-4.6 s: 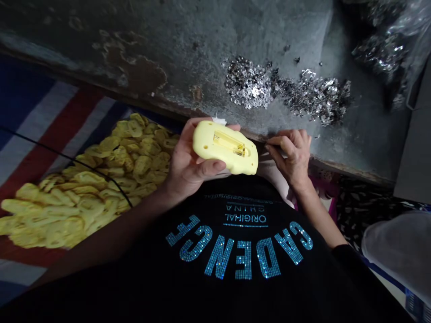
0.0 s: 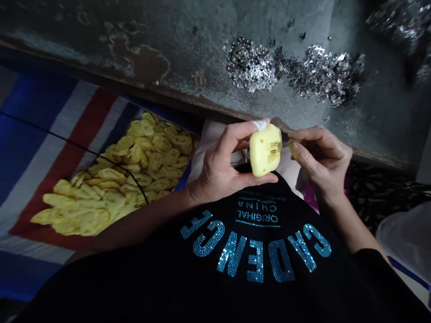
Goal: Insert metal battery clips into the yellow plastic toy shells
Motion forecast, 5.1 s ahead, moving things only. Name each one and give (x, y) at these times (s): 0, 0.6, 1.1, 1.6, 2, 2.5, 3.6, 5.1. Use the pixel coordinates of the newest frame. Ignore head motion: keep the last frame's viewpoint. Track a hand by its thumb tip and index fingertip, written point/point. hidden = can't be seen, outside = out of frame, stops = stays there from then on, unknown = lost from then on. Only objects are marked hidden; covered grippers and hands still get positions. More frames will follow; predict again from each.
yellow plastic toy shell: (265, 150) (268, 147) (291, 157) (294, 166) (218, 137) hidden hidden hidden
yellow plastic toy shell: hidden hidden hidden outside outside outside (263, 117) (264, 135)
small metal battery clip: hidden hidden hidden hidden hidden hidden (321, 119) (295, 120)
left hand: (274, 179)/(266, 125) (273, 181)/(263, 129) (277, 196)/(296, 152) (278, 210)/(299, 155) (207, 172)/(202, 138) (151, 138)/(145, 122) (251, 124)/(248, 119) (262, 142)/(251, 143)
right hand: (287, 146)/(289, 136) (279, 149)/(286, 123) (291, 158)/(307, 125) (299, 166)/(322, 131) (256, 119)/(266, 43) outside (325, 124)/(326, 122) (301, 133)/(292, 127)

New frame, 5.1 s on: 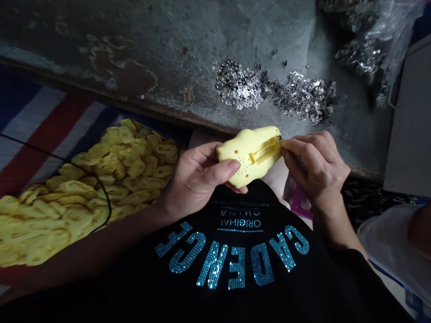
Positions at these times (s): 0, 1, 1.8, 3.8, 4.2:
yellow plastic toy shell: (250, 155) (252, 157) (269, 166) hidden (210, 135)
small metal battery clip: (279, 139) (279, 142) hidden hidden (228, 136)
left hand: (249, 161)/(238, 160) (246, 158)/(246, 157) (260, 207)/(249, 200) unknown
right hand: (285, 150)/(276, 147) (288, 154)/(281, 145) (277, 161)/(280, 143) (240, 141)/(236, 142) (276, 118)/(274, 113)

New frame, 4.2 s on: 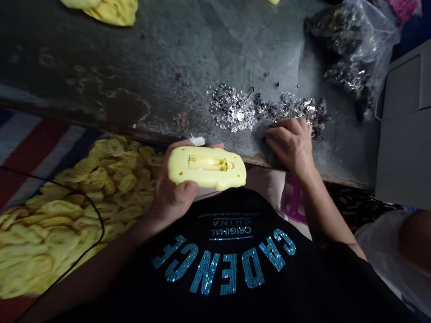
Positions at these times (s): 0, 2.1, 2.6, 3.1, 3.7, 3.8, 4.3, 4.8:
yellow plastic toy shell: (207, 168) hidden hidden (235, 197) (247, 194) (251, 195) (277, 197) (275, 198)
right hand: (271, 136)/(269, 131) (259, 192)/(251, 195) (260, 199)/(241, 201) (264, 193)/(248, 195) (261, 195)/(263, 163) (258, 198)/(257, 163) (276, 201)/(283, 157) (275, 196)/(294, 161)

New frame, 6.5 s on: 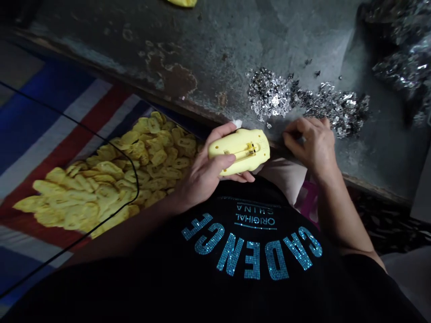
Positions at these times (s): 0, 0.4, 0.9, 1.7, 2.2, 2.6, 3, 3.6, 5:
yellow plastic toy shell: (239, 152) (239, 153) (246, 156) (265, 164) (266, 165) (265, 165) (265, 164) (265, 165) (298, 194)
small metal battery clip: hidden (291, 138) (289, 145) (285, 160) (283, 161) (281, 162) (280, 162) (280, 164) hidden
left hand: (237, 157)/(236, 125) (238, 157)/(240, 127) (246, 163)/(245, 130) (263, 170)/(269, 139) (265, 174)/(271, 140) (270, 178)/(277, 146) (271, 177)/(280, 147) (272, 178)/(278, 146) (288, 244)/(315, 174)
right hand: (286, 133)/(285, 135) (297, 135)/(294, 136) (297, 134)/(297, 138) (288, 160)/(288, 162) (283, 161)/(288, 167) (275, 165)/(285, 165) (269, 168)/(285, 165) (274, 169)/(285, 166) (303, 191)/(321, 168)

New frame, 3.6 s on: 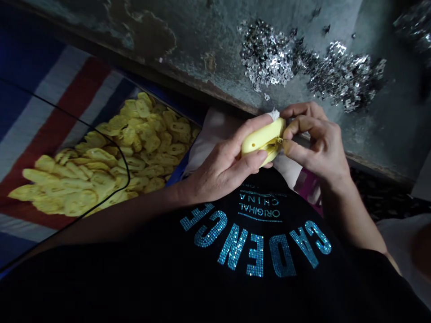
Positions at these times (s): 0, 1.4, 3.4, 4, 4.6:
yellow plastic toy shell: (263, 142) (300, 172) hidden hidden hidden
yellow plastic toy shell: hidden hidden (240, 82) (256, 118) (266, 133)
left hand: (271, 154)/(278, 118) (287, 224)/(322, 147) (225, 136)/(235, 115) (248, 139)/(251, 85) (254, 143)/(259, 104)
right hand: (273, 146)/(286, 143) (306, 169)/(328, 142) (237, 14)/(236, 30) (329, 116)/(327, 113) (326, 123)/(322, 117)

